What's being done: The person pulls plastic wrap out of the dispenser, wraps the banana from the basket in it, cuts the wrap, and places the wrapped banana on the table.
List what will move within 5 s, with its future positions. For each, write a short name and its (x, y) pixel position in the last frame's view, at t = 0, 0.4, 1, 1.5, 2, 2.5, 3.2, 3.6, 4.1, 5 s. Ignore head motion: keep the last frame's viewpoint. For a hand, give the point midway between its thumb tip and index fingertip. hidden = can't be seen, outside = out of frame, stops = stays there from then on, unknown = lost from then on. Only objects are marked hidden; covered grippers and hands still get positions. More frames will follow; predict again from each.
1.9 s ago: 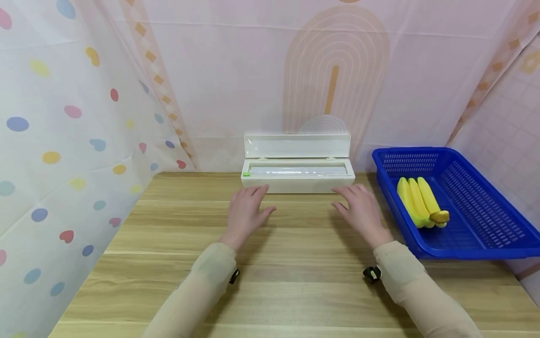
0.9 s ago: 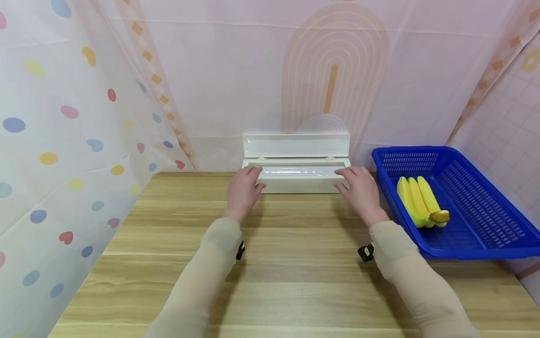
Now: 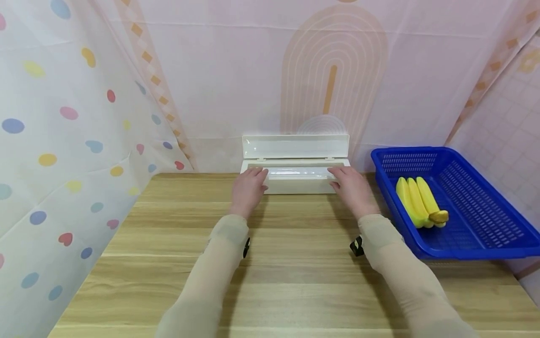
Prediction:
left hand: (255, 179) (256, 179) (253, 181) (250, 180) (249, 179) (250, 180) (247, 176) (247, 175) stops

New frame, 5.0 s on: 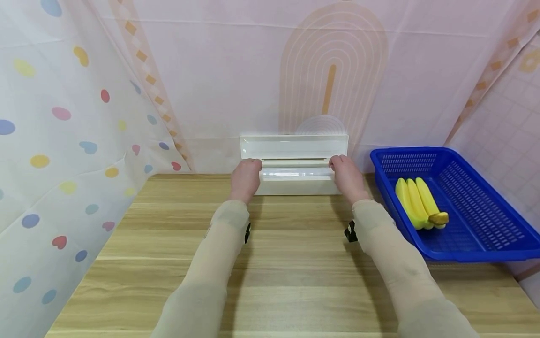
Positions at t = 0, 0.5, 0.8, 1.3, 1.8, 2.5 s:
clear plastic wrap: (295, 169) (295, 167) (296, 166) (296, 163) (296, 160) (296, 154)
left hand: (244, 172) (244, 168) (243, 166) (242, 162) (241, 155) (239, 146)
right hand: (319, 167) (321, 163) (321, 161) (323, 156) (323, 150) (326, 139)

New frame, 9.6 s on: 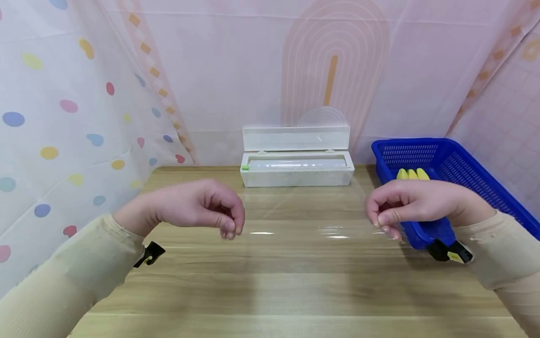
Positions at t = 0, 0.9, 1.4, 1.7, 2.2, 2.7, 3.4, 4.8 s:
clear plastic wrap: (304, 208) (303, 233) stops
left hand: (224, 231) (236, 278) (240, 289) (242, 293) (240, 296) (237, 301) (235, 290) (254, 255)
right hand: (367, 223) (348, 274) (341, 286) (340, 289) (341, 297) (339, 300) stops

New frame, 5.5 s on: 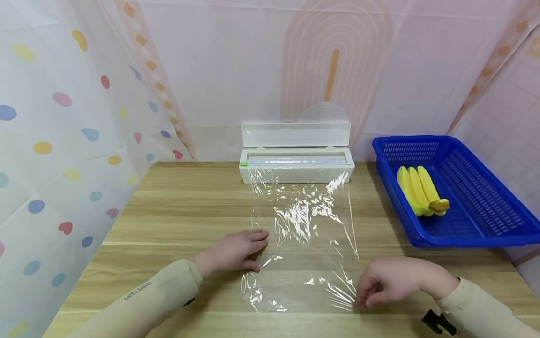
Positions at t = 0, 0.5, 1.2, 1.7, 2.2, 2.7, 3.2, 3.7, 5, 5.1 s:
right hand: (349, 303) (356, 277) (355, 253) (372, 231) (403, 205) (423, 190) (423, 197) (419, 201) (441, 205) (442, 205)

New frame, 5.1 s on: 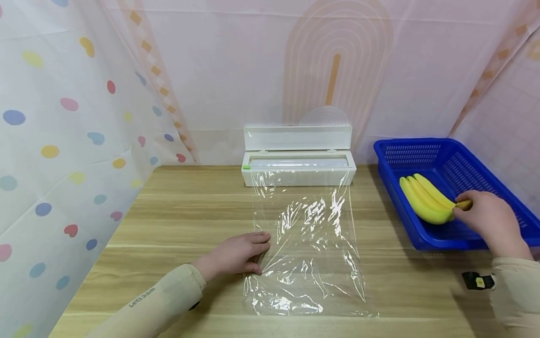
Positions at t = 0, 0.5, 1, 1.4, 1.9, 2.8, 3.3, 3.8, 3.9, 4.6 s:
bunch of yellow bananas: (427, 199) (432, 193) (436, 183) (431, 168) (407, 161) (352, 172) (332, 180) (319, 194) (317, 198) (301, 218)
right hand: (444, 207) (449, 203) (453, 196) (452, 185) (427, 176) (372, 183) (354, 188) (343, 196) (340, 198) (323, 211)

